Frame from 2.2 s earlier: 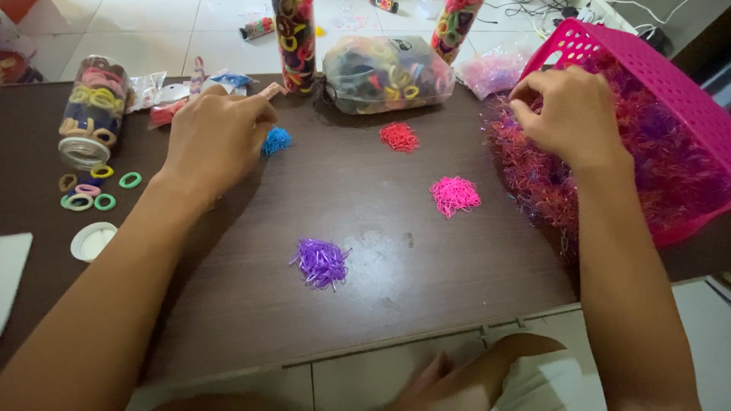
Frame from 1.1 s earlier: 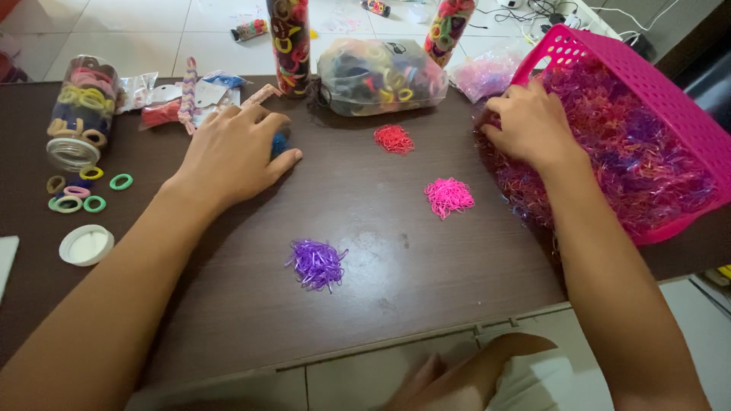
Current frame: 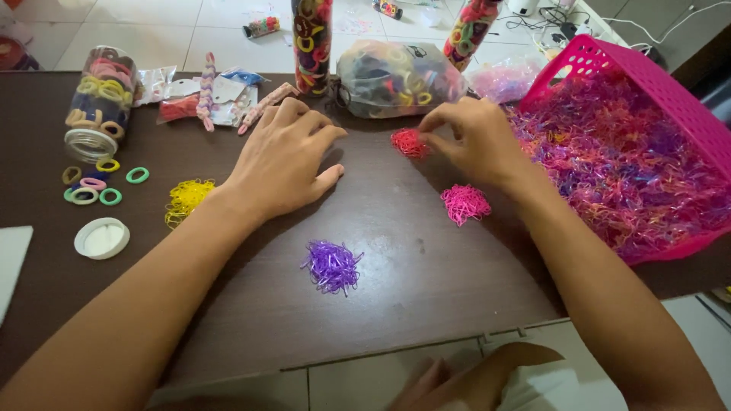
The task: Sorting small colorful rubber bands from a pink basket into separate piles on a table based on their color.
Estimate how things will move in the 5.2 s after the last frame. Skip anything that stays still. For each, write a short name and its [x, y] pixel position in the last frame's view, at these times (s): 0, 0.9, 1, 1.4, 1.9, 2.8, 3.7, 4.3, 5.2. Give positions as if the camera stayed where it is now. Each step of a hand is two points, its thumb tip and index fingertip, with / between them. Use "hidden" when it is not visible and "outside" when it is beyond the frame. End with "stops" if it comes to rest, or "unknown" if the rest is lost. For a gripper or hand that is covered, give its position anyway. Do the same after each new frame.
left hand: [339, 171]/[338, 135] [338, 167]/[335, 154] [337, 169]/[333, 155] [335, 171]/[332, 158] [337, 168]/[336, 156] stops
right hand: [421, 140]/[424, 130] [503, 119]/[504, 113] [499, 124]/[502, 119] [505, 119]/[508, 115] [521, 129]/[518, 125] [508, 154]/[505, 138] [504, 147]/[507, 134] [520, 130]/[510, 116] [508, 172]/[509, 168]

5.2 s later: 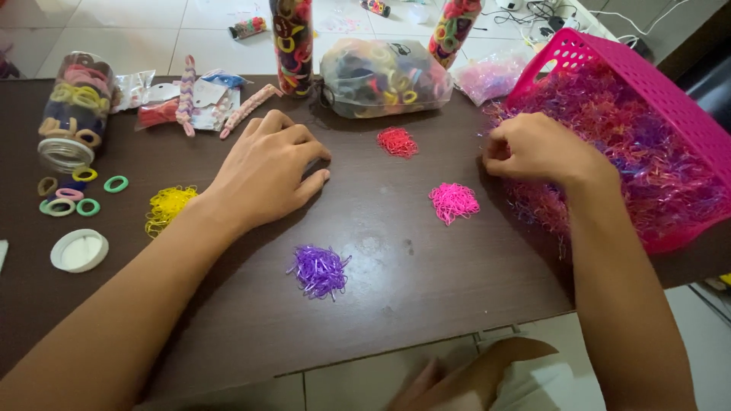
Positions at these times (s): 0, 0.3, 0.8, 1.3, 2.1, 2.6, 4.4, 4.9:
small purple rubber band: [484, 158] [413, 171] [376, 187] [349, 250] hidden hidden hidden hidden
small blue rubber band: hidden hidden hidden hidden [480, 137] [391, 169] [244, 161] hidden
left hand: [325, 172]/[322, 158] [352, 182]/[354, 160] [371, 187]/[365, 185] [337, 256]/[343, 247] [336, 299]/[362, 263] [372, 197]/[380, 163] [225, 168]/[226, 158] [230, 169]/[227, 156]
right hand: [496, 169]/[497, 164] [418, 177]/[424, 170] [380, 189]/[384, 188] [467, 104]/[467, 103] [488, 147]/[490, 134] [398, 178]/[396, 163] unknown

